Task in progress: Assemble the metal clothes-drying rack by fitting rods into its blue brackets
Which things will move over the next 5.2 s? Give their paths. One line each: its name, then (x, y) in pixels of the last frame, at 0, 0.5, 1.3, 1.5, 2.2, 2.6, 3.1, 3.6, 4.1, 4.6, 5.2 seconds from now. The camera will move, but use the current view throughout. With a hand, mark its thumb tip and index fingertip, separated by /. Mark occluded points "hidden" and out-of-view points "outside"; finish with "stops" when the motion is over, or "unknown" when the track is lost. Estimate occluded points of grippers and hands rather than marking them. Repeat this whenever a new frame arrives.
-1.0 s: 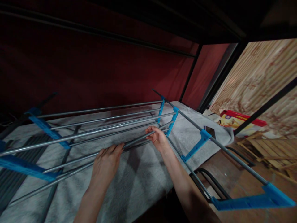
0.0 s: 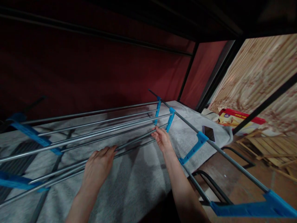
grey metal rod: (123, 146) (124, 143) (125, 142) (125, 142) (125, 142) (125, 141) (126, 140) (127, 139) (127, 139) (110, 147) (112, 144)
left hand: (115, 153)/(117, 147) (115, 150)/(116, 145) (110, 151)/(111, 147) (107, 151)/(107, 148) (103, 151)/(103, 149) (103, 151)/(104, 148) (104, 151)/(105, 146) (104, 150)/(106, 145) (104, 150)/(106, 145) (100, 152)/(102, 147) (100, 151)/(104, 145)

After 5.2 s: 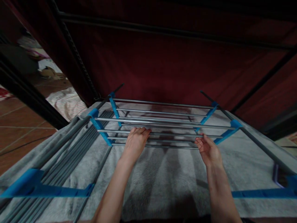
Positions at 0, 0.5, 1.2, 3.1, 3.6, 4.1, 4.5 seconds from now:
grey metal rod: (158, 134) (157, 133) (157, 136) (147, 135) stops
drying rack frame with blue brackets: (159, 140) (159, 140) (158, 140) (147, 139) (148, 139) stops
left hand: (149, 136)/(152, 132) (128, 133)/(129, 127) (91, 126)/(104, 124) (92, 123)/(101, 129) (92, 124)/(106, 128) stops
right hand: (204, 136)/(203, 136) (199, 136)/(199, 138) (198, 136)/(198, 138) (107, 135)/(104, 136) (108, 135)/(103, 133) unknown

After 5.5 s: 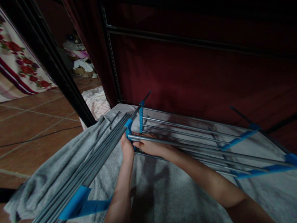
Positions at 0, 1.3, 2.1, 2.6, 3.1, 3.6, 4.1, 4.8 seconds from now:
shiny metal rod: (183, 146) (196, 148) (197, 147) (195, 141) (193, 139) (190, 141) (188, 140) (188, 141)
drying rack frame with blue brackets: (175, 158) (188, 156) (188, 158) (188, 156) (186, 155) (184, 155) stops
left hand: (124, 130)/(132, 134) (133, 136)/(125, 133) (135, 132)/(131, 126) (134, 131)/(131, 127) (132, 130)/(130, 124) stops

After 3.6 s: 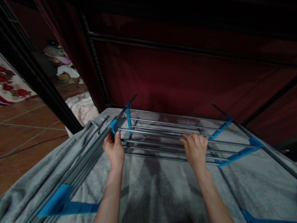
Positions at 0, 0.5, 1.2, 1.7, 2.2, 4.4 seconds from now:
drying rack frame with blue brackets: (169, 151) (168, 150) (168, 150) (168, 151) (168, 152) (178, 149)
left hand: (120, 132)/(115, 128) (119, 132)/(114, 128) (119, 131)/(115, 128) (118, 132)/(116, 128) (118, 131)/(116, 128) (166, 155)/(172, 155)
right hand: (183, 139)/(182, 136) (175, 139)/(177, 139) (174, 140)/(177, 141) (175, 140)/(177, 141) (174, 139)/(177, 142) (237, 157)/(238, 150)

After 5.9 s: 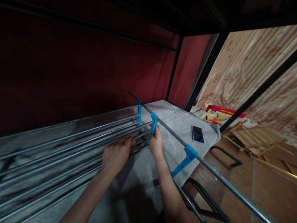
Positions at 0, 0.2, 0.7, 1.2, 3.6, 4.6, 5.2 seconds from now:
grey metal rod: (95, 159) (96, 159) (94, 160) (94, 161) (81, 167) stops
shiny metal rod: (93, 147) (93, 147) (93, 147) (93, 147) (93, 147) (83, 150) (84, 150)
drying rack frame with blue brackets: (102, 162) (103, 163) (100, 163) (101, 164) hidden (95, 168) (96, 168)
left hand: (132, 144)/(132, 139) (132, 144)/(132, 140) (131, 144)/(131, 140) (131, 145)/(131, 140) (127, 154)/(132, 142) (124, 137)/(122, 134) (125, 136)/(123, 134)

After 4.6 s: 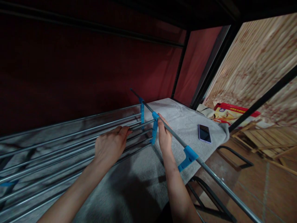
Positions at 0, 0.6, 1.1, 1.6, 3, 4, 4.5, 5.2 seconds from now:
shiny metal rod: (93, 144) (94, 144) (94, 143) (95, 143) (84, 154) (78, 157) (80, 156) (82, 155)
drying rack frame with blue brackets: (103, 161) (104, 161) (104, 160) (105, 159) (89, 170) (81, 178) (83, 178) (86, 175)
left hand: (129, 133)/(127, 131) (129, 132)/(128, 131) (129, 132)/(128, 130) (129, 131)/(127, 133) outside outside outside outside
right hand: (161, 121)/(158, 115) (160, 121)/(158, 115) (160, 121)/(157, 115) (159, 122)/(158, 115) (150, 130)/(152, 135) (138, 132)/(141, 134) (137, 132)/(140, 132) (140, 131)/(142, 132)

